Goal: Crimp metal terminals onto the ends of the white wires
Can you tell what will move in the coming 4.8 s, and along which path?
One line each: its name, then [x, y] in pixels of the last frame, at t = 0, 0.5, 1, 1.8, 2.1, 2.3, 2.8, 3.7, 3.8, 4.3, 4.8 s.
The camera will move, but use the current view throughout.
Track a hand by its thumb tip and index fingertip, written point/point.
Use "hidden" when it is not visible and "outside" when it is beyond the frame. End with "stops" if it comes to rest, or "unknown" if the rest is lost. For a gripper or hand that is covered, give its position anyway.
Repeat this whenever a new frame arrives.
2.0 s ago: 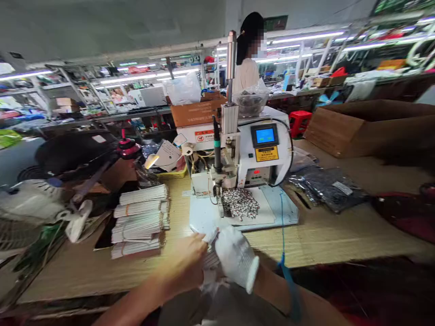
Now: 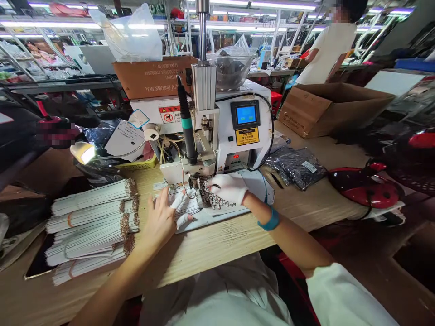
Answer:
loose bunch of white wires: [182, 203] [181, 202] [175, 199] [175, 199] [175, 199] [185, 205] [183, 212] stops
left hand: [188, 216]/[182, 195] [185, 215]/[180, 199] [188, 201]/[188, 205] [184, 204]/[185, 201] [181, 203]/[181, 203] [184, 216]/[185, 200] [180, 201]/[187, 201] [192, 202]/[186, 208] [193, 202]/[187, 208] [191, 203]/[191, 204] [191, 202]/[190, 204]
right hand: [213, 187]/[209, 189] [205, 189]/[201, 189] [205, 189]/[202, 189] [205, 190]/[199, 192] [214, 182]/[210, 183] [216, 185]/[213, 185] [214, 195]/[211, 193] [215, 192]/[213, 192] [212, 196]/[209, 196] [208, 187]/[207, 188] [200, 195]/[203, 191]

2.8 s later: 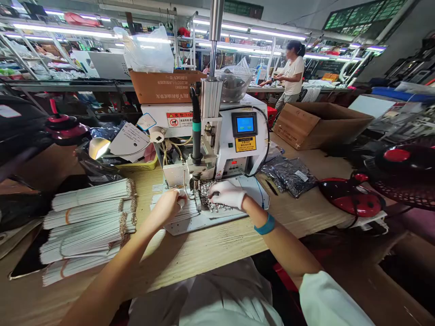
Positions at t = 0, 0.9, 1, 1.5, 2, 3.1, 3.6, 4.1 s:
white wire: hidden [190, 200] [191, 200] [190, 199] [191, 199] [192, 198] [192, 197] [189, 226]
left hand: [179, 202]/[185, 203] [192, 203]/[185, 209] [192, 203]/[186, 209] [191, 204]/[190, 205] [191, 203]/[189, 206] [190, 202]/[190, 206] [192, 201]/[192, 204] [177, 212]/[184, 210]
right hand: [213, 198]/[210, 196] [214, 195]/[211, 195] [211, 199]/[208, 199] [207, 190]/[206, 190] [200, 197]/[202, 193] [200, 196]/[200, 193] [200, 197]/[200, 194] [211, 186]/[209, 186]

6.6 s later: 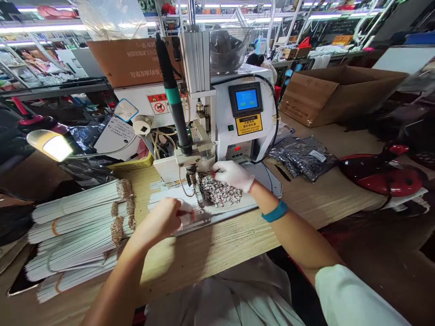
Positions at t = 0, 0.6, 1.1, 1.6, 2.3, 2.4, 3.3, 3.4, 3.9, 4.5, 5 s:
white wire: [195, 217] [183, 244] stops
white wire: hidden [186, 201] [184, 198] [186, 198] [189, 197] [189, 198] [188, 265] stops
left hand: [186, 217]/[189, 221] [177, 209]/[185, 209] [185, 204]/[186, 203] [189, 199]/[186, 204] [191, 198]/[185, 204] [191, 198]/[186, 203] [180, 215]/[185, 211] [175, 210]/[182, 203] [177, 203]/[187, 202] [185, 197]/[186, 200] [186, 198]/[185, 204]
right hand: [212, 176]/[211, 175] [205, 185]/[205, 186] [205, 188]/[203, 184] [200, 192]/[201, 188] [200, 193]/[200, 188] [200, 193]/[199, 188] [210, 183]/[206, 183] [209, 186]/[206, 186] [207, 184]/[204, 183] [204, 190]/[203, 187] [201, 192]/[201, 188]

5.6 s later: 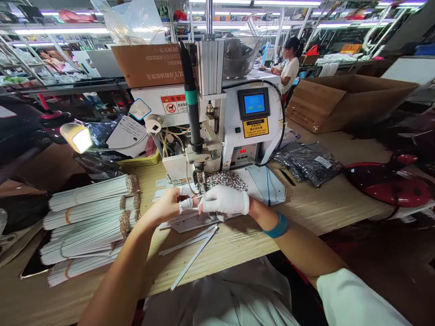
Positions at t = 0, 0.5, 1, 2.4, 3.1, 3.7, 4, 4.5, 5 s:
white wire: [194, 258] [194, 258] [194, 258] [194, 258] [194, 258] [194, 258] [194, 258] [205, 232] [191, 240]
white wire: [196, 208] [203, 220] [231, 215] stops
white wire: hidden hidden [186, 195] [195, 195] [196, 194] [196, 194] [202, 215] [210, 225] [195, 235]
left hand: [198, 204]/[194, 207] [190, 212]/[191, 211] [173, 206]/[180, 205] [196, 199]/[196, 201] [195, 198]/[191, 200] [195, 198]/[192, 202] [194, 217]/[195, 223] [194, 227]/[197, 235] [184, 200]/[192, 199]
right hand: [202, 211]/[206, 215] [221, 222]/[218, 223] [227, 178]/[224, 177] [206, 191]/[206, 188] [207, 192]/[207, 187] [206, 191]/[207, 186] [229, 196]/[223, 196] [222, 190]/[217, 188] [214, 186]/[215, 186]

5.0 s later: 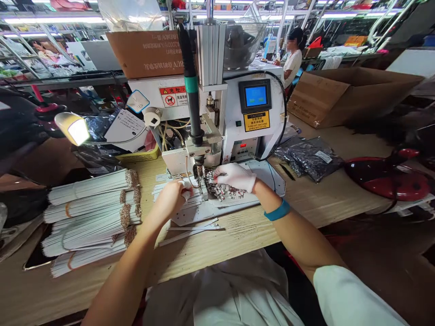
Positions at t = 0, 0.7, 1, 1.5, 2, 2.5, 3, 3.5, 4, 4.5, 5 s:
white wire: [191, 188] [195, 190] [196, 189] [196, 189] [202, 207] [185, 239] stops
left hand: [184, 195]/[192, 194] [198, 191]/[197, 194] [199, 191]/[196, 194] [197, 191]/[192, 196] [197, 208]/[196, 207] [185, 205]/[191, 206] [186, 200]/[190, 201] [188, 196]/[192, 198] [201, 191]/[199, 192] stops
right hand: [214, 180]/[215, 180] [206, 185]/[206, 181] [206, 185]/[205, 181] [206, 186]/[205, 181] [223, 188]/[218, 188] [218, 187]/[218, 186] [209, 183]/[207, 179] [206, 185]/[206, 180] stops

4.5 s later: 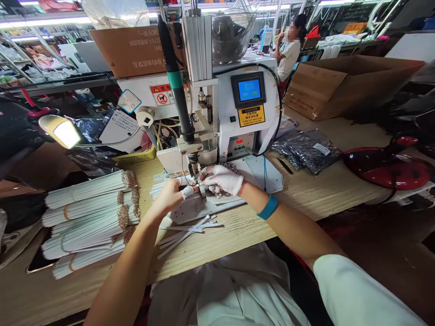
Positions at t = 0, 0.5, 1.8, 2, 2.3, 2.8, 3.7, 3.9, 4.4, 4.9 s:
white wire: [194, 187] [195, 187] [199, 217] [200, 223] [197, 221] [192, 220] [189, 227] stops
left hand: [198, 189]/[198, 191] [198, 189]/[196, 191] [184, 226]/[190, 227] [182, 227]/[189, 230] [184, 221]/[184, 225] [185, 219]/[186, 226] [193, 189]/[192, 190] stops
right hand: [203, 184]/[201, 179] [203, 184]/[202, 179] [223, 195]/[218, 194] [219, 193]/[218, 192] [211, 184]/[210, 182] [204, 182]/[203, 178] stops

